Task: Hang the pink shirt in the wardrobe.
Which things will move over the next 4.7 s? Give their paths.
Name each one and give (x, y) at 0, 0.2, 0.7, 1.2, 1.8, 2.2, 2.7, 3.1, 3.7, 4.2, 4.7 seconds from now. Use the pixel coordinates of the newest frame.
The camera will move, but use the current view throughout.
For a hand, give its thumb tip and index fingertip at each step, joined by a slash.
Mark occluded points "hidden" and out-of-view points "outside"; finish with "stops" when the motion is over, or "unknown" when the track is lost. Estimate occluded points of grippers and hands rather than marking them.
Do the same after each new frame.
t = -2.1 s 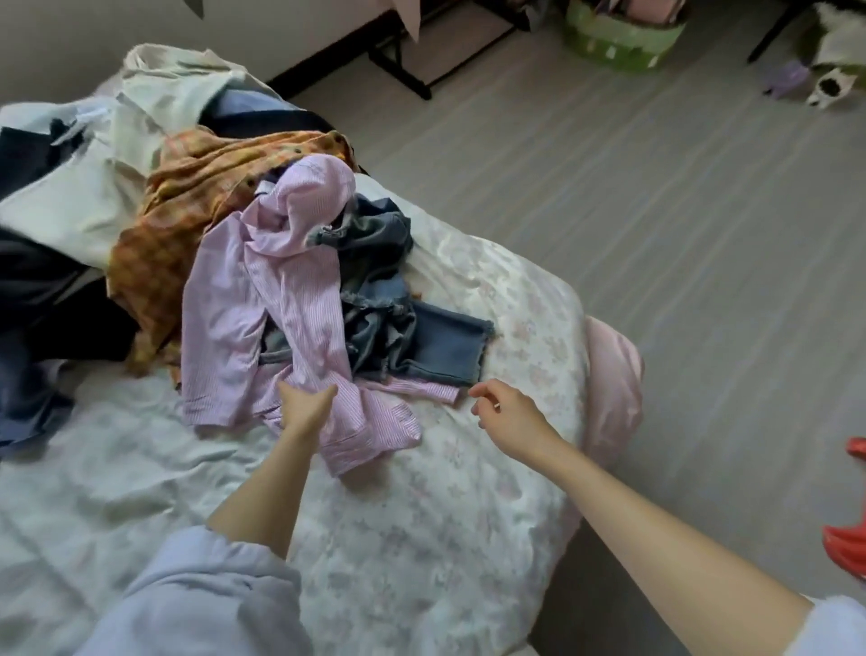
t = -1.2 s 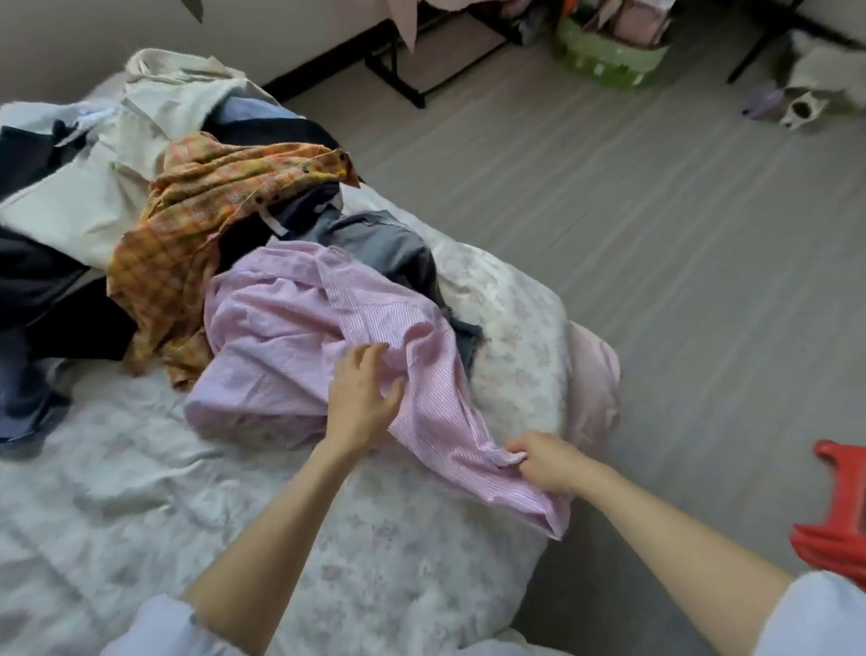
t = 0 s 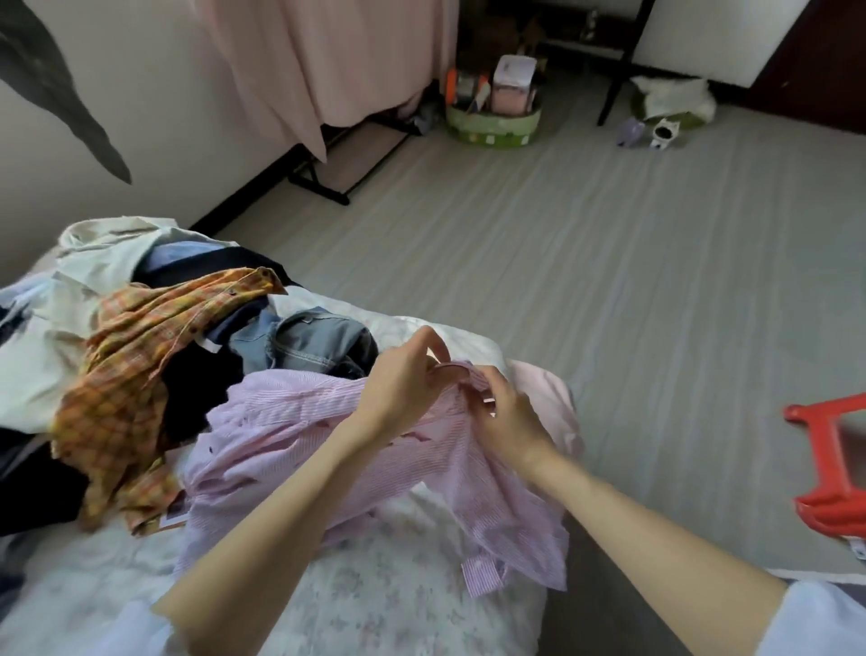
pink striped shirt: (392, 460) (450, 456) outside outside hidden hidden hidden hidden hidden hidden hidden
left hand: (467, 368)/(442, 359) (560, 353)/(537, 331) outside unknown
right hand: (463, 387)/(456, 363) (586, 338)/(557, 319) outside unknown

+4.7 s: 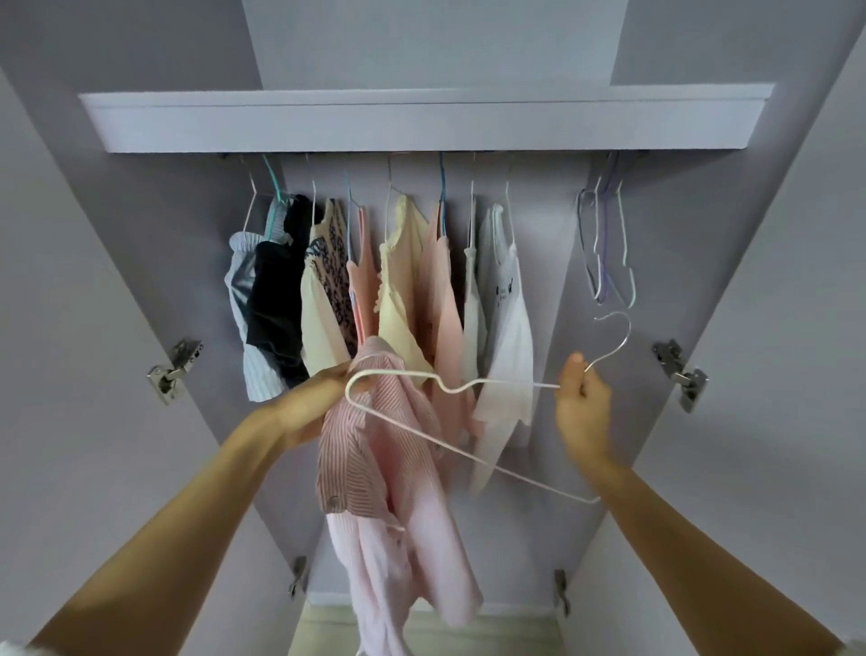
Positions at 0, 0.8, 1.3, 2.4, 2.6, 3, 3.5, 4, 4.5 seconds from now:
pink striped shirt: (390, 494) (375, 533) (332, 546) (335, 477) (343, 474) (337, 453) (333, 461) (331, 494) (372, 516)
white wire hanger: (501, 419) (487, 405) (443, 404) (330, 349) (354, 375) (307, 325) (290, 337) (323, 345) (320, 367)
left hand: (391, 387)/(397, 376) (381, 372)/(412, 349) (335, 389)/(346, 382) (219, 347)/(213, 332) (243, 367)/(238, 356) (162, 369)/(172, 346) (180, 350)/(171, 336) (236, 378)/(226, 344) (213, 420)/(194, 385)
right hand: (576, 354)/(571, 387) (475, 347)/(467, 366) (414, 333)/(412, 336) (437, 301)/(425, 292) (456, 279)/(448, 257) (478, 285)/(467, 273) (421, 336)/(445, 352) (330, 298)/(327, 328) (322, 322)/(329, 336)

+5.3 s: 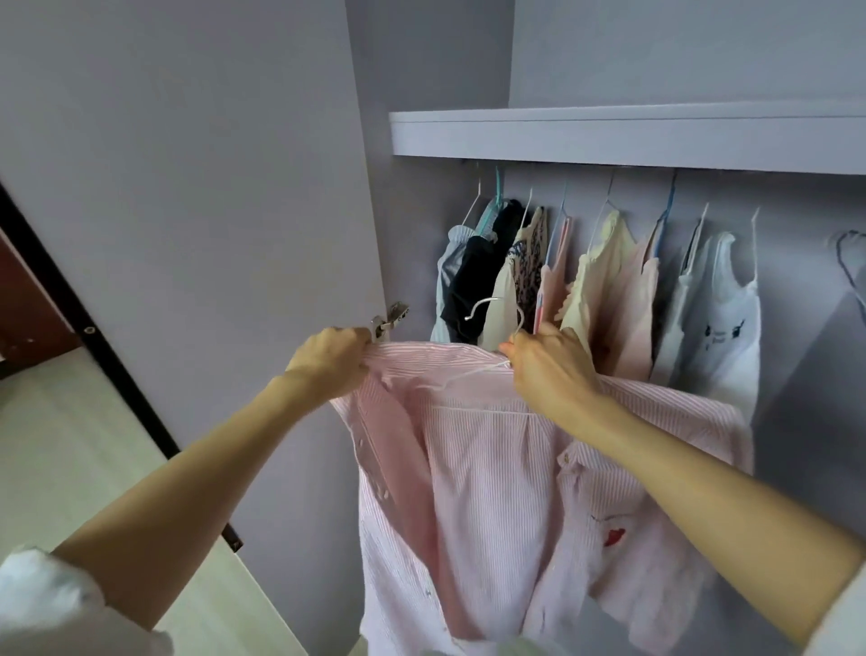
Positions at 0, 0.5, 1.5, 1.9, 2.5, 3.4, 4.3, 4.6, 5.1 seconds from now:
pink striped shirt: (514, 500) (492, 494) (515, 494) (494, 468) (515, 481) (622, 536) (824, 596) (798, 473) (787, 391)
white wire hanger: (494, 368) (480, 399) (515, 351) (529, 339) (541, 349) (648, 405) outside outside (845, 200)
left hand: (357, 361)/(363, 351) (360, 325)/(377, 304) (422, 442)/(414, 412) (482, 348)/(473, 332) (491, 346)/(493, 334) (591, 406)/(591, 407) (691, 400)/(699, 398) (721, 358)/(738, 333) (741, 352)/(770, 321)
right hand: (524, 351)/(505, 348) (503, 363)/(511, 386) (522, 327)/(515, 345) (520, 321)/(520, 330) (582, 342)/(593, 377) (815, 512)/(812, 542) outside outside (861, 298)/outside

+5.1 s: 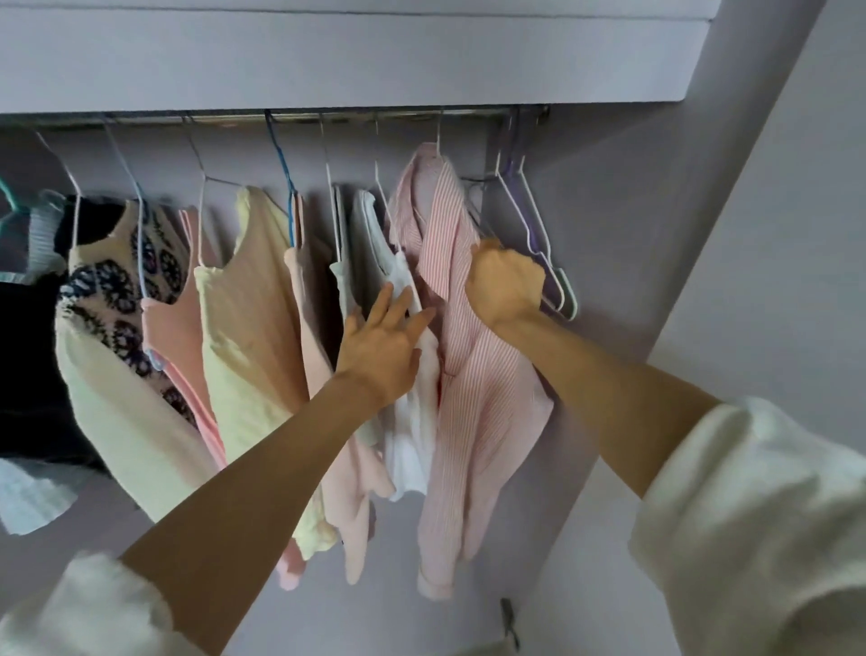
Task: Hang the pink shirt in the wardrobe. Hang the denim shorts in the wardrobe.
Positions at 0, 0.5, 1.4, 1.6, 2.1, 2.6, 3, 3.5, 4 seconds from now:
pink striped shirt: (467, 372) (441, 403) hidden hidden hidden hidden hidden hidden hidden
white wire hanger: (440, 149) (418, 167) hidden hidden hidden hidden hidden hidden hidden
left hand: (417, 341)/(430, 296) (398, 378)/(405, 322) unknown
right hand: (486, 251)/(491, 247) (476, 337)/(480, 304) outside unknown

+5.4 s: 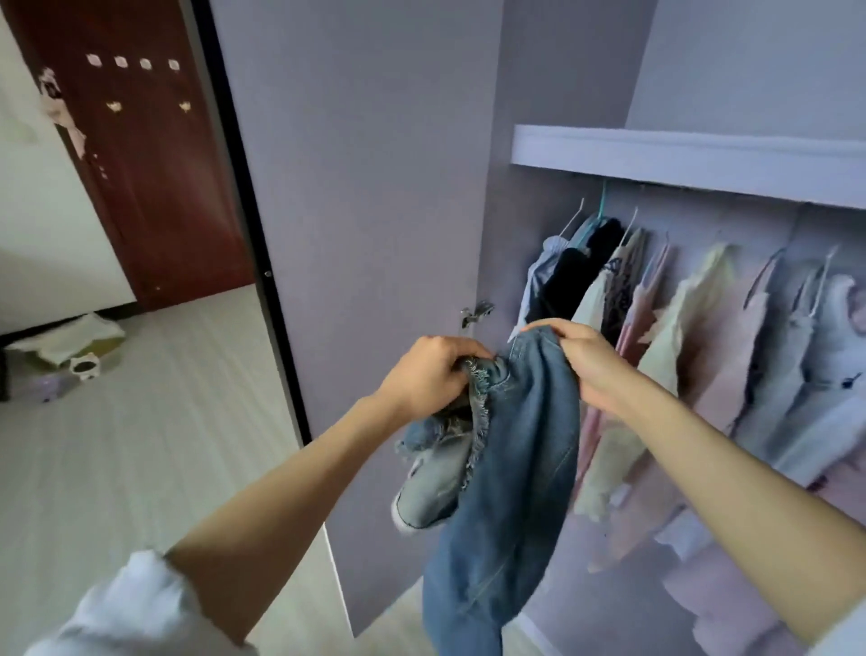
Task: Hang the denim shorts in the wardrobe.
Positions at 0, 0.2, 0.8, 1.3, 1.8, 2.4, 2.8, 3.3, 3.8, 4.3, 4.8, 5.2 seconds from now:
frayed blue denim garment: (501, 473) (524, 474) (593, 488) (607, 481) (582, 471) (582, 493) (574, 482) (623, 498) (784, 456) (803, 419) (795, 429) (752, 488)
left hand: (452, 367)/(487, 358) (519, 346)/(536, 350) (532, 315)/(542, 307) (559, 329)/(548, 346) (532, 332)/(517, 335) (494, 320)/(488, 321) (522, 363)/(515, 375) (677, 418)/(694, 394) (779, 380)/(772, 392) (778, 350)/(770, 362) (777, 348)/(769, 360) (721, 389)/(715, 400)
right hand: (533, 343)/(521, 335) (584, 374)/(578, 349) (744, 456)/(738, 423) (823, 412)/(792, 394) (815, 430)/(822, 408) (848, 471)/(845, 461) (806, 453)/(779, 448) (700, 413)/(709, 393) outside outside outside outside

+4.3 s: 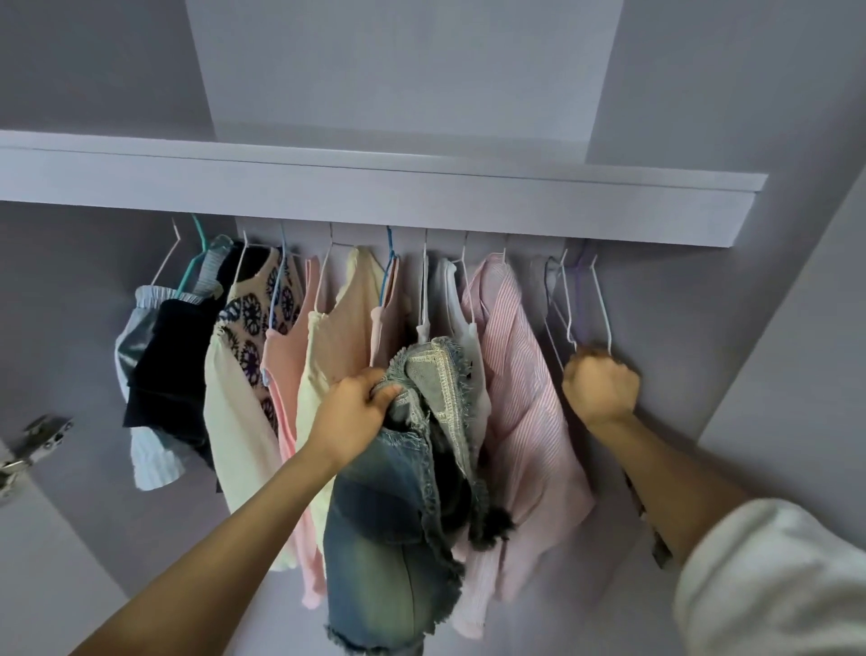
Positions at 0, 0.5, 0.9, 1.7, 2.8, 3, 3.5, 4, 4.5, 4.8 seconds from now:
frayed blue denim garment: (406, 500) (391, 529) outside outside outside outside outside outside outside outside
white wire hanger: (562, 311) (563, 308) (546, 389) (532, 492) outside outside (221, 597) outside outside outside
left hand: (394, 383)/(388, 403) (383, 391)/(375, 416) (334, 482)/(316, 522) (98, 646)/outside (48, 632)/outside (98, 621)/(101, 643) outside outside outside outside
right hand: (584, 363)/(588, 368) (589, 340)/(593, 336) (546, 504)/(539, 500) (412, 601)/(425, 571) (307, 548)/(265, 632) (171, 615)/outside (297, 483)/(279, 563) (204, 573)/(216, 637) (171, 598)/(198, 627) (234, 539)/(212, 575)

